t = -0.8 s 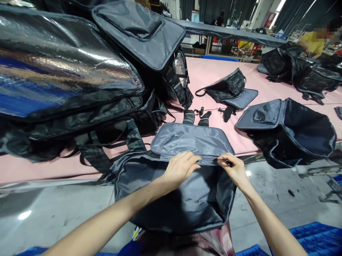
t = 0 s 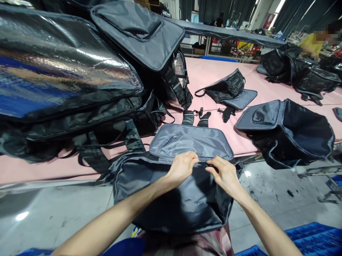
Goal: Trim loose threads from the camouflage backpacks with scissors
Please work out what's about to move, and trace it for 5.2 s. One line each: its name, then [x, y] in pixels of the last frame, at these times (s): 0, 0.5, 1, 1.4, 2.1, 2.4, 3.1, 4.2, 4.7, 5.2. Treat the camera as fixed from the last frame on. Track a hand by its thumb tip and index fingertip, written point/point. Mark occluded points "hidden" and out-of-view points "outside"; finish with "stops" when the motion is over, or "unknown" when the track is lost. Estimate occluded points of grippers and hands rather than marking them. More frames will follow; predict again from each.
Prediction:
camouflage backpack with gray lining: [177, 185] [179, 185] [180, 185] [180, 183] [187, 202] [190, 208] [193, 188] hidden [212, 154] [199, 142]
small black thread snips: [211, 166] [217, 159] [209, 156] [222, 163] [253, 181] [268, 176] [252, 175] hidden hidden hidden
left hand: [196, 158]/[196, 163] [183, 160]/[183, 160] [181, 154]/[179, 158] [157, 136]/[156, 135] [136, 169]/[140, 178] [130, 168]/[136, 157] [155, 159]/[155, 154] unknown
right hand: [207, 167]/[206, 165] [211, 163]/[212, 156] [207, 156]/[206, 158] [225, 148]/[223, 148] [244, 188]/[239, 188] [253, 174]/[248, 168] [243, 174]/[241, 168] unknown

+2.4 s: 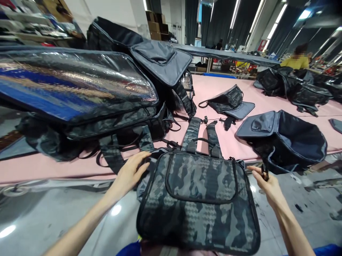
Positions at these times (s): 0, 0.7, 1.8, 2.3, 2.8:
camouflage backpack with gray lining: [198, 199] [199, 184] hidden [215, 154] [204, 143]
small black thread snips: [265, 173] [252, 174] hidden hidden hidden
left hand: [149, 162]/[152, 155] [167, 157]/[166, 154] unknown
right hand: [252, 171]/[248, 168] [243, 173]/[242, 169] unknown

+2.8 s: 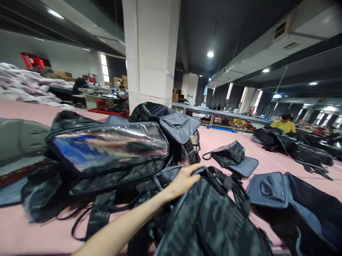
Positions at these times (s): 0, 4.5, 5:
camouflage backpack with gray lining: [208, 217] [209, 167] [209, 167]
camouflage backpack with gray lining: [231, 156] hidden [226, 185]
small black thread snips: hidden outside [299, 195]
right hand: [255, 221]/[257, 219] outside [263, 132]/[262, 122]

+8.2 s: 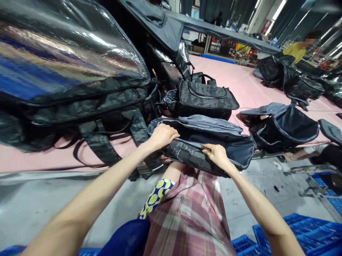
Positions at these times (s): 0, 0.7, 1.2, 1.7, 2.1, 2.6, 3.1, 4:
small black thread snips: [206, 149] [209, 152] [198, 155] [200, 156] [189, 155] [188, 156] [245, 147] [239, 177]
left hand: [178, 135]/[177, 138] [193, 157]/[193, 156] [191, 157]/[191, 159] [177, 159]/[178, 157] [179, 157]/[178, 158] [178, 157]/[177, 160] [205, 165]/[210, 156] [233, 171]/[232, 167]
right hand: [204, 152]/[202, 149] [208, 156]/[210, 150] [201, 157]/[199, 155] [201, 156]/[200, 155] [191, 155]/[190, 153] [190, 155]/[190, 155] [239, 149]/[239, 145] [240, 180]/[240, 176]

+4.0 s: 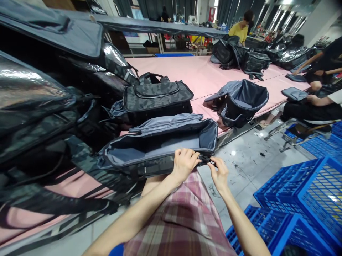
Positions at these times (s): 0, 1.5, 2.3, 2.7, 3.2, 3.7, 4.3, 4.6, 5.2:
camouflage backpack with gray lining: [160, 147] [161, 147] [164, 145] [159, 159] [159, 159] [164, 161] stops
small black thread snips: [209, 161] [203, 161] [211, 157] [215, 145] [214, 150] [224, 153] [209, 153] [209, 155] [222, 165]
left hand: [200, 159]/[198, 155] [198, 158]/[197, 160] [139, 170]/[130, 167] [130, 155]/[115, 156] [196, 158]/[197, 150] [203, 154]/[202, 154] [200, 152]/[200, 155] [200, 152]/[200, 155] [209, 164]/[208, 167]
right hand: [211, 164]/[210, 160] [207, 162]/[205, 159] [206, 159]/[206, 160] [206, 144]/[213, 150] [209, 149]/[215, 157] [221, 154]/[222, 150] [212, 155]/[212, 151] [211, 156]/[211, 154] [222, 166]/[222, 162]

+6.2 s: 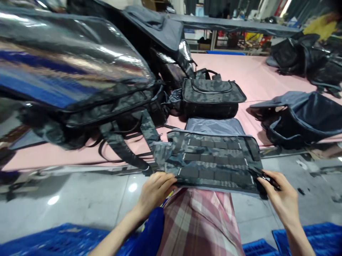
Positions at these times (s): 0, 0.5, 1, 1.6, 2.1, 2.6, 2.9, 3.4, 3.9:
camouflage backpack with gray lining: [214, 158] [211, 161] [205, 158] [205, 157] [205, 157] [205, 158] [205, 159] stops
small black thread snips: [270, 181] [190, 155] [178, 152] [176, 154] [177, 154] [177, 154] [174, 162] [197, 136] [195, 141]
left hand: [173, 185]/[174, 182] [170, 159]/[171, 152] [169, 156]/[171, 153] [171, 156]/[174, 156] [172, 157]/[175, 156] [171, 157]/[174, 156] [173, 156]/[175, 157] [180, 144]/[184, 142] [182, 142]/[186, 142]
right hand: [260, 178]/[261, 172] [188, 159]/[188, 153] [183, 153]/[182, 148] [181, 153]/[180, 151] [180, 154]/[180, 152] [176, 158]/[178, 150] [182, 156]/[175, 156] [184, 139]/[189, 143] [199, 142]/[200, 139]

